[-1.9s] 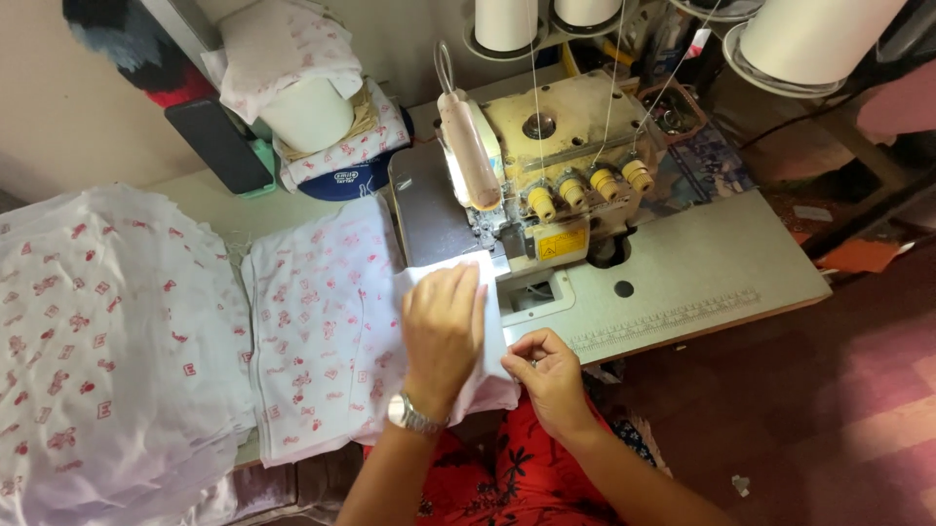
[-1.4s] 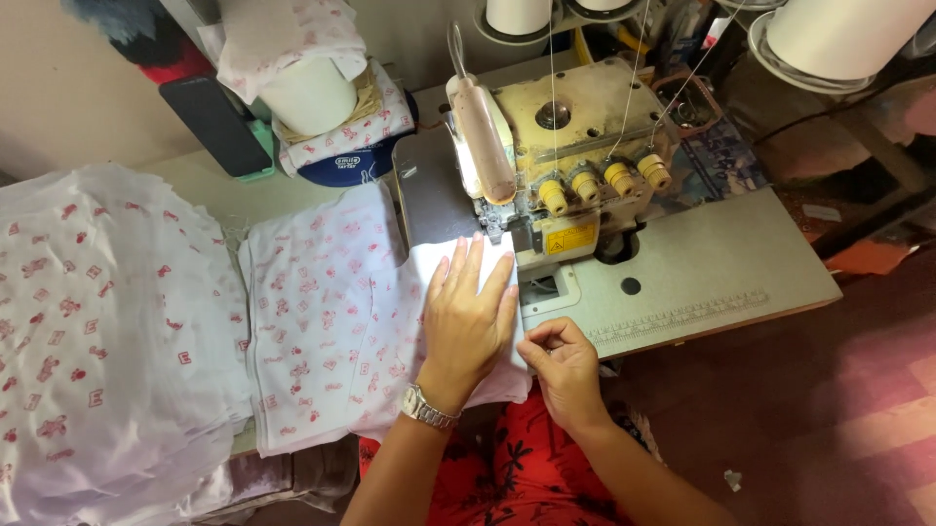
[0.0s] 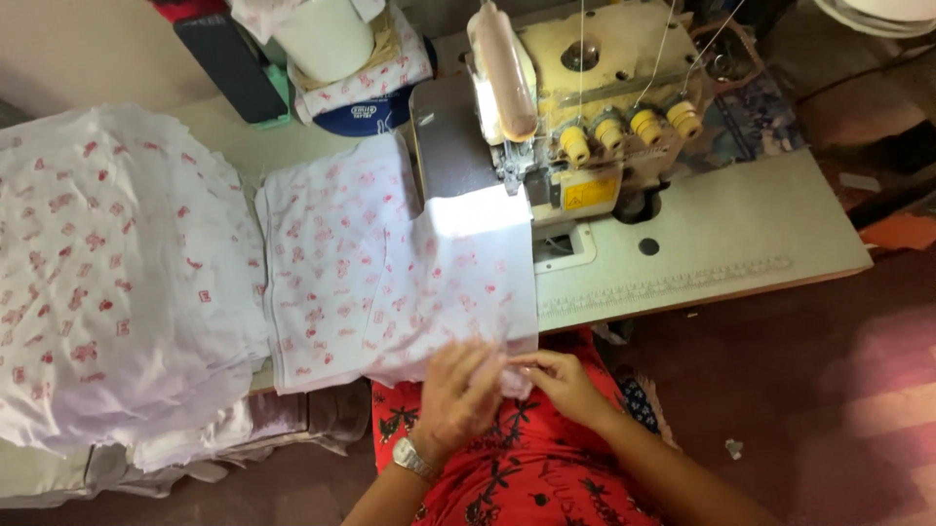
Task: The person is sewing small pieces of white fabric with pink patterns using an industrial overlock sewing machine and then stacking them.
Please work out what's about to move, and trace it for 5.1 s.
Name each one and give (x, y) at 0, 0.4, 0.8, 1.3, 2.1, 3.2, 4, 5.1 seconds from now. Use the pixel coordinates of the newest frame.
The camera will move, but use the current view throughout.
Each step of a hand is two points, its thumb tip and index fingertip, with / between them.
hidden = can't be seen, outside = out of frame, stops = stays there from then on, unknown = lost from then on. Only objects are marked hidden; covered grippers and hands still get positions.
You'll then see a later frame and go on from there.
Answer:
white fabric piece with pink print: (468, 289) (468, 292) (469, 295) (468, 283) (467, 278) (488, 278) (492, 271) (495, 271)
left hand: (505, 372)/(504, 354) (513, 405)/(516, 389) (486, 396)/(492, 391) (426, 355)/(424, 349) (433, 329)/(431, 328) (464, 247)/(468, 249) (473, 229)/(473, 223) (479, 224)/(479, 218)
right hand: (521, 369)/(506, 361) (528, 362)/(510, 361) (536, 358)/(515, 349) (518, 356)/(517, 351) (521, 352)/(519, 351) (530, 351)/(535, 345) (540, 349)/(540, 347) (540, 358)/(546, 359)

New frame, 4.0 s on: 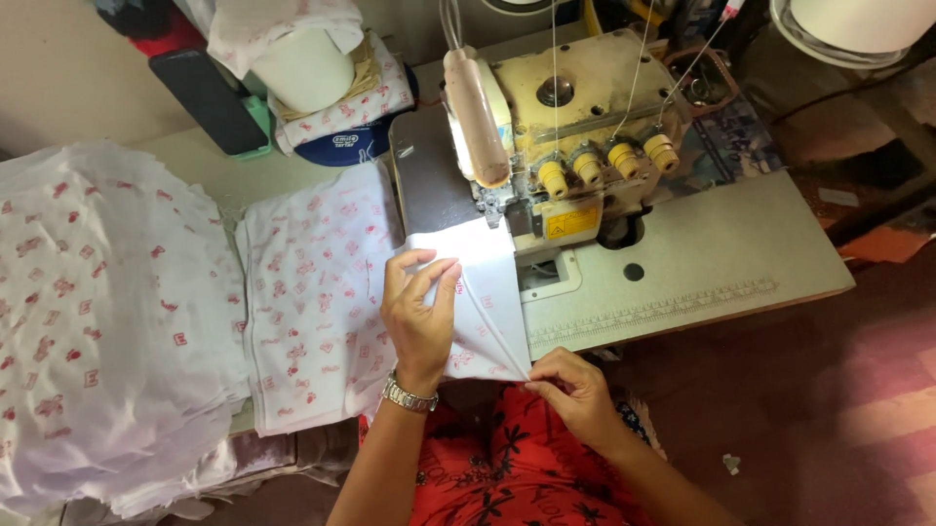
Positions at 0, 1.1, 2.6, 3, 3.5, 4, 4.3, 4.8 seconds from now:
white fabric piece with pink print: (474, 307) (476, 308) (467, 279) (465, 265) (457, 249) (447, 229) (442, 223) (431, 215)
left hand: (452, 267)/(451, 260) (458, 261)/(457, 255) (451, 221)/(443, 227) (441, 216)/(443, 213) (432, 214)/(437, 192) (424, 195)/(426, 171) (414, 189)/(416, 168) (392, 181)/(395, 154)
right hand: (526, 385)/(525, 383) (525, 395)/(531, 397) (517, 349)/(518, 346) (512, 327)/(514, 323) (509, 298)/(512, 292) (503, 268)/(506, 263) (505, 252)/(502, 247) (504, 251)/(503, 228)

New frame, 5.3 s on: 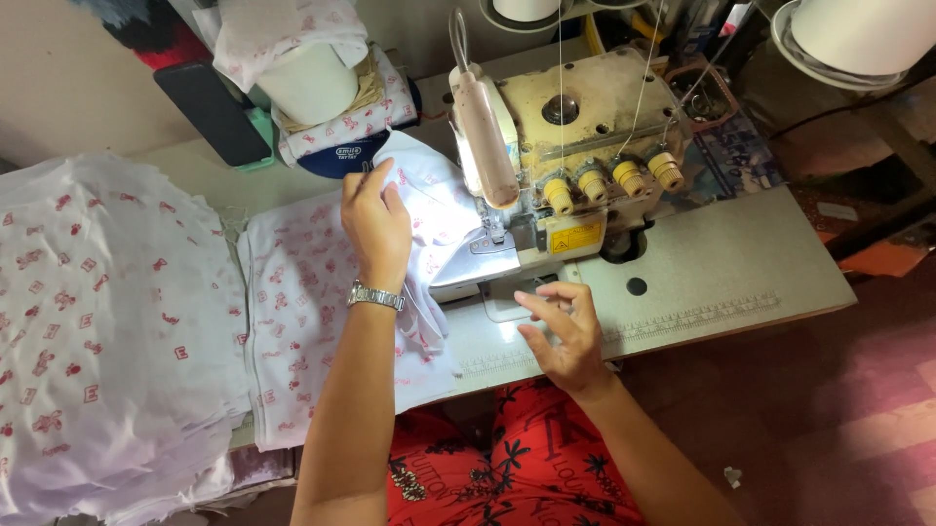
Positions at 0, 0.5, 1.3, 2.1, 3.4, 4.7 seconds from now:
white fabric piece with pink print: (429, 231) (415, 240) (481, 344) (491, 329) (442, 423) (435, 339)
left hand: (388, 187)/(388, 161) (368, 198)/(356, 174) (478, 376)/(466, 374) (417, 348)/(420, 355) (403, 376)/(437, 350) (353, 267)/(343, 239)
right hand: (523, 322)/(520, 295) (513, 334)/(506, 308) (517, 280)/(520, 293) (547, 265)/(546, 247) (463, 410)/(452, 316) (501, 258)/(513, 245)

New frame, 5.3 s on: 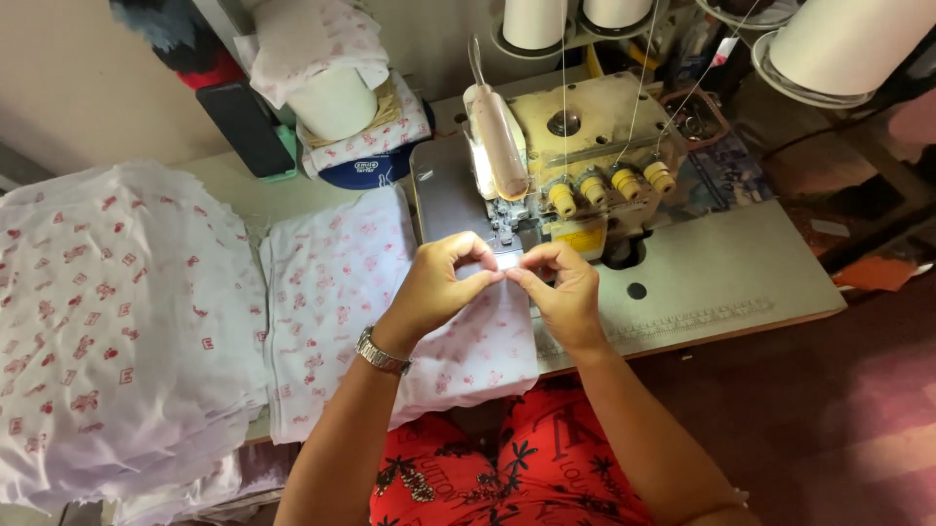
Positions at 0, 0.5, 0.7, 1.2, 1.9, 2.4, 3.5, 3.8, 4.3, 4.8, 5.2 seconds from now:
left hand: (499, 277)/(495, 266) (494, 272)/(492, 262) (491, 269)/(492, 268) (488, 270)/(496, 271) (496, 279)/(505, 263) (496, 254)/(504, 254) (495, 286)/(495, 279) (491, 281)/(492, 273) (478, 272)/(475, 251) (476, 268)/(460, 254) (477, 292)/(471, 281)
right hand: (506, 271)/(522, 265) (502, 273)/(512, 262) (503, 273)/(510, 270) (507, 275)/(509, 266) (507, 276)/(509, 276) (497, 276)/(504, 271) (493, 280)/(508, 278) (490, 292)/(506, 277) (492, 287)/(497, 286) (472, 287)/(475, 283) (477, 279)/(479, 275)

